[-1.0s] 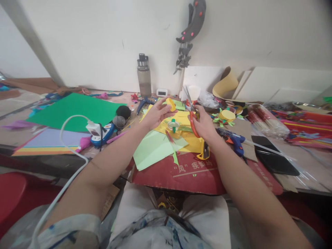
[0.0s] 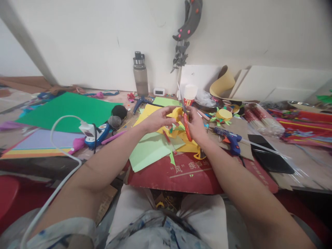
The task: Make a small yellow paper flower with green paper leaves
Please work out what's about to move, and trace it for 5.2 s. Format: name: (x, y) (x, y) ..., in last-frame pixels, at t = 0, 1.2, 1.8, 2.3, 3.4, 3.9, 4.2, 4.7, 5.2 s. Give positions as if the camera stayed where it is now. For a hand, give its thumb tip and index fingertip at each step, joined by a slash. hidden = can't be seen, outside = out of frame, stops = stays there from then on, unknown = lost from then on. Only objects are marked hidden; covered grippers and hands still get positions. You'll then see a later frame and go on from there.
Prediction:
round yellow paper cap: (177, 113) (166, 104) (161, 103) (164, 109) (160, 108) (167, 110) (169, 115) (174, 120) (174, 120)
red-handled scissors: (185, 116) (181, 118) (181, 118) (181, 118) (182, 119) (191, 120) (190, 123) hidden hidden
left hand: (178, 119)/(181, 109) (163, 98)/(167, 103) (155, 90)/(166, 102) (160, 95)/(169, 108) (157, 95)/(169, 110) (169, 118)/(170, 106) (172, 124)/(172, 111) (176, 129)/(175, 112) (174, 128)/(174, 111)
right hand: (179, 114)/(182, 108) (176, 120)/(179, 111) (176, 121)/(178, 114) (176, 121)/(179, 113) (175, 121)/(178, 112) (190, 124)/(195, 119) (188, 122)/(192, 115) (176, 126)/(169, 115) (174, 127)/(169, 116)

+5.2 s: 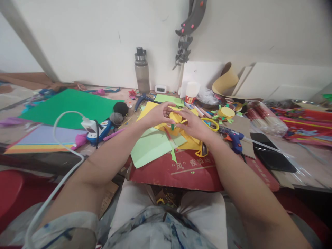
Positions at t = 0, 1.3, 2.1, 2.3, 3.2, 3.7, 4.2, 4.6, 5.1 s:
round yellow paper cap: (176, 117) (180, 118) (180, 116) (181, 114) stops
white round base with green paper leaves: (172, 124) (171, 120) (173, 116) (174, 114) (179, 110) stops
left hand: (175, 126)/(176, 108) (165, 118)/(166, 121) (172, 114)/(169, 112) (172, 113)/(167, 109) (176, 109)/(173, 110) (177, 108)/(173, 110) (180, 109)/(175, 110) (182, 113)/(176, 113) (181, 114)/(175, 113)
right hand: (176, 125)/(171, 113) (173, 126)/(179, 117) (175, 122)/(182, 111) (175, 121)/(182, 110) (175, 118)/(183, 108) stops

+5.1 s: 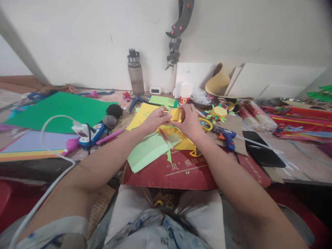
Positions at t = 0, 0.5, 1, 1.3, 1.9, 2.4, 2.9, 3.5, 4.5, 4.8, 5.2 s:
left hand: (174, 116)/(169, 114) (172, 113)/(173, 109) (173, 113)/(173, 110) (173, 113)/(173, 110) (172, 113)/(174, 108) (173, 115)/(172, 110) (174, 116)/(171, 110) (175, 118)/(172, 112) (174, 112)/(170, 112) (172, 111)/(171, 115) (169, 108)/(171, 115)
right hand: (168, 119)/(177, 109) (175, 112)/(181, 106) (181, 106)/(181, 114) (180, 109)/(181, 113) (178, 112)/(181, 111) (177, 111)/(180, 110) (175, 113)/(180, 112) (175, 113)/(179, 112) (177, 110)/(180, 112) (176, 113)/(180, 113) (171, 116)/(178, 110)

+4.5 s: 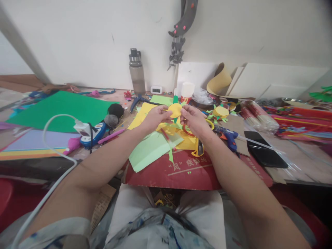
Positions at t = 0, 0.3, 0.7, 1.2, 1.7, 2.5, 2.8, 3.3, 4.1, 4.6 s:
left hand: (176, 112)/(172, 111) (174, 110)/(173, 115) (171, 108)/(172, 114) (172, 107)/(169, 113) (172, 104)/(172, 112) (177, 112)/(176, 113) (176, 118)/(176, 105) (175, 115)/(175, 105) (176, 118)/(176, 103) (176, 119)/(175, 106)
right hand: (179, 110)/(182, 112) (178, 112)/(182, 113) (173, 116)/(179, 109) (178, 110)/(183, 107) (177, 112)/(182, 109) (179, 111)/(186, 105) (179, 111)/(186, 103) (173, 118)/(176, 103) stops

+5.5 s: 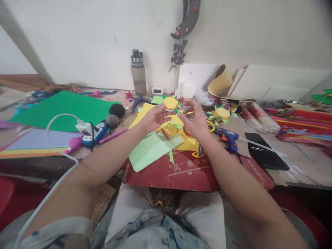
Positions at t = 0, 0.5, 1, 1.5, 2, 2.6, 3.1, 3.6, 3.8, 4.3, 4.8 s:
round yellow paper cap: (170, 103) (173, 106) (176, 110) (176, 109) (174, 108) (174, 110) (167, 103) (177, 111) (179, 110) (153, 88) (149, 86)
white round base with green paper leaves: (171, 107) (173, 108) (176, 112) (176, 111) (174, 111) (174, 112) (167, 105) (177, 112) (179, 111) (152, 89) (149, 87)
left hand: (168, 102)/(172, 105) (171, 108)/(171, 108) (174, 111)/(174, 111) (176, 113)/(173, 110) (174, 114)/(171, 109) (169, 115)/(168, 112) (166, 107)/(165, 103) (175, 116)/(172, 112) (174, 115)/(172, 110) (151, 91)/(152, 90) (144, 86)/(147, 88)
right hand: (178, 114)/(182, 102) (179, 111)/(181, 109) (178, 113)/(180, 113) (180, 109)/(181, 115) (182, 108)/(179, 114) (179, 117)/(180, 114) (182, 116)/(182, 115) (176, 114)/(177, 113) (176, 114)/(177, 113) (180, 111)/(182, 112) (175, 120)/(176, 120)

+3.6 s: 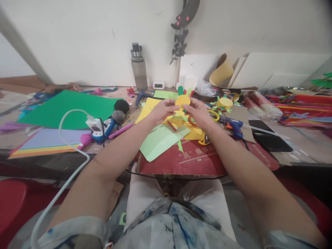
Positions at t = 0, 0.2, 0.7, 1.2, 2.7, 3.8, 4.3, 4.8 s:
round yellow paper cap: (183, 102) (184, 100) (157, 80) (152, 78) (155, 86) (164, 92) stops
white round base with green paper leaves: (183, 102) (184, 101) (157, 81) (153, 80) (156, 87) (164, 94) stops
left hand: (181, 106)/(178, 103) (181, 105)/(177, 101) (156, 83)/(156, 83) (149, 79)/(151, 81) (152, 85)/(151, 86) (161, 92)/(160, 91) (162, 92)/(161, 90) (164, 93)/(162, 92)
right hand: (182, 105)/(182, 104) (182, 104)/(182, 104) (186, 102)/(186, 103) (181, 111)/(181, 111) (189, 113)/(187, 112) (185, 114)/(185, 116) (179, 112)/(181, 114) (184, 118)/(183, 119)

